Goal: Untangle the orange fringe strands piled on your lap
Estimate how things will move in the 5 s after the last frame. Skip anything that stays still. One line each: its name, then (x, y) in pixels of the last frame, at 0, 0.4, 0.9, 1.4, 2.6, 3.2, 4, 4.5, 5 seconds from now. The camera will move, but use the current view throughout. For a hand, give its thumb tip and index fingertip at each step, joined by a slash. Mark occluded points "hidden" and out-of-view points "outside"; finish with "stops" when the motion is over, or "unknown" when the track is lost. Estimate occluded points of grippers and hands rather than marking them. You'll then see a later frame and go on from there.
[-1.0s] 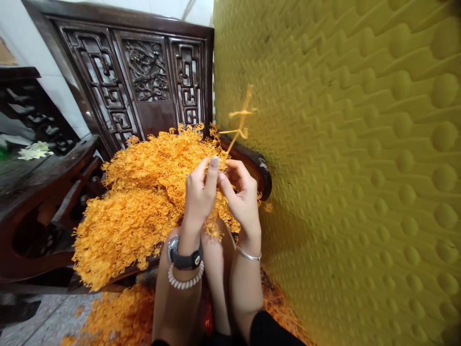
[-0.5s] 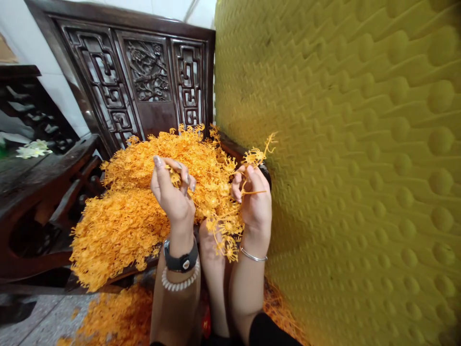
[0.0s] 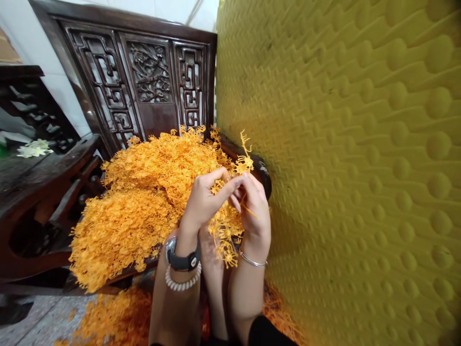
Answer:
orange branching fringe strand: (234, 192) (235, 200) (244, 207) (228, 202) hidden (226, 210) (228, 198) (220, 170) (225, 175)
left hand: (243, 181)/(230, 191) (198, 156)/(202, 185) (161, 163)/(178, 185) (213, 173)/(217, 190) (173, 161)/(177, 190) (101, 175)/(106, 172) (189, 193)/(201, 175) (212, 149)/(207, 151) (234, 178)/(218, 149)
right hand: (242, 171)/(241, 188) (266, 179)/(250, 206) (272, 175)/(260, 198) (228, 185)/(237, 206) unknown

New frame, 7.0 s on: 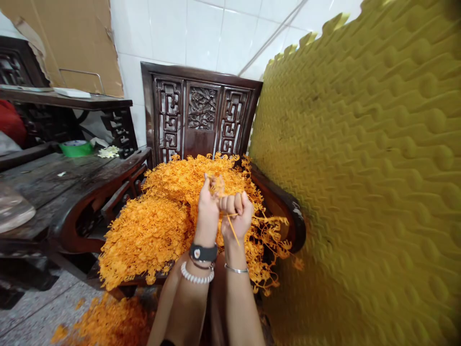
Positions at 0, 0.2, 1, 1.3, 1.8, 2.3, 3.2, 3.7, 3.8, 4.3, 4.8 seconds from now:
orange branching fringe strand: (241, 207) (249, 211) (256, 209) (260, 214) (239, 225) (256, 217) (252, 214) (267, 219) (267, 219) (272, 207) (265, 220)
right hand: (244, 191)/(238, 215) (260, 199)/(253, 227) (278, 194)/(264, 224) (277, 198)/(272, 229) (249, 214)/(240, 206) (384, 239)/(347, 212) (252, 210)/(252, 216) (277, 209)/(276, 226) (279, 208)/(278, 226) (299, 203)/(290, 226) (276, 205)/(275, 228)

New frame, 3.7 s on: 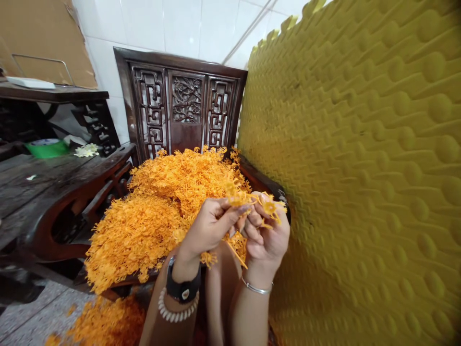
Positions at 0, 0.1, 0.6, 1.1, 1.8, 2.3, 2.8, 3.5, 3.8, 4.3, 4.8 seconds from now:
orange branching fringe strand: (252, 207) (251, 207) (256, 194) (250, 207) (243, 211) (250, 221) (255, 234) (226, 236) (224, 237) (240, 236) (244, 232)
left hand: (246, 206)/(237, 228) (241, 203)/(234, 225) (224, 187)/(238, 188) (223, 204)/(226, 217) (239, 208)/(237, 224) (235, 208)/(230, 236) (195, 181)/(197, 199) (222, 189)/(219, 202) (220, 186)/(209, 207) (177, 174)/(180, 195) (176, 172)/(185, 177)
right hand: (261, 196)/(261, 212) (262, 195)/(262, 212) (281, 189)/(273, 211) (260, 192)/(259, 214) (248, 200)/(249, 222) (270, 205)/(272, 238) (283, 193)/(274, 218) (228, 193)/(224, 213) (217, 197)/(225, 216) (266, 180)/(259, 205) (263, 177)/(255, 198)

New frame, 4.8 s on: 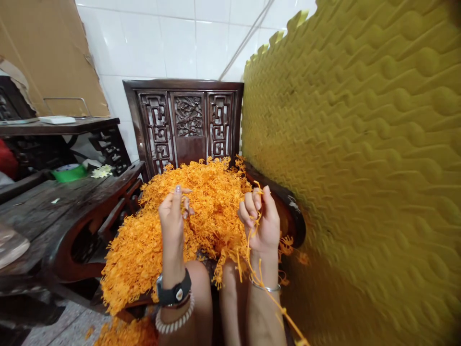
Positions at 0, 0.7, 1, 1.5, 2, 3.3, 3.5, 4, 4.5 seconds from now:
orange branching fringe strand: (251, 245) (236, 243) (235, 240) (242, 240) (235, 236) (204, 218) (197, 214) (199, 206) (200, 208)
left hand: (179, 187)/(189, 191) (144, 224)/(142, 219) (145, 221)/(132, 217) (163, 222)/(147, 205) (232, 231)/(232, 233) (198, 202)/(208, 207) (188, 202)/(198, 207) (201, 194)/(197, 197) (206, 205)/(203, 218)
right hand: (265, 186)/(259, 208) (249, 184)/(236, 184) (258, 184)/(246, 182) (261, 189)/(264, 183) (257, 189)/(266, 183) (210, 192)/(202, 191) (201, 196)/(195, 194) (204, 195)/(194, 197) (203, 204)/(200, 194)

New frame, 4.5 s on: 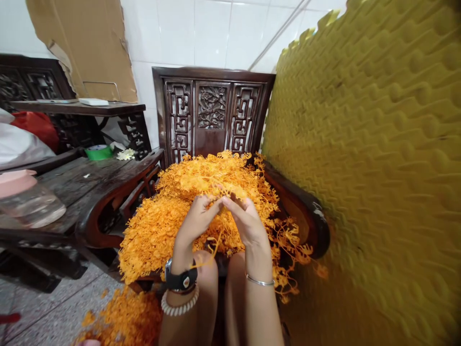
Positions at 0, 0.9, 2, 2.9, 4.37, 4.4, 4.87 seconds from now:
orange branching fringe strand: (220, 202) (242, 195) (238, 202) (244, 215) (235, 213) (235, 213) (228, 214)
left hand: (225, 200)/(221, 212) (224, 185)/(223, 205) (232, 187)/(236, 185) (231, 185)/(229, 197) (240, 193)/(233, 199) (239, 192)/(232, 200) (227, 187)/(224, 201)

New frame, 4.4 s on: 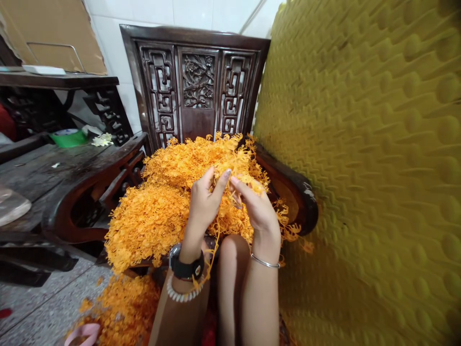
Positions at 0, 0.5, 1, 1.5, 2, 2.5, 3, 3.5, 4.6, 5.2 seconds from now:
orange branching fringe strand: (225, 197) (217, 199) (235, 203) (242, 203) (248, 203) (244, 202) (246, 201) (248, 205) (257, 203) (230, 200)
left hand: (229, 174)/(222, 183) (215, 169)/(213, 185) (230, 171)/(225, 185) (219, 167)/(224, 168) (227, 184)/(212, 195) (234, 177)/(227, 193) (232, 176)/(227, 195) (251, 209)/(245, 197) (215, 175)/(219, 195) (220, 171)/(217, 199)
right hand: (233, 176)/(233, 183) (258, 175)/(253, 169) (237, 174)/(240, 190) unknown

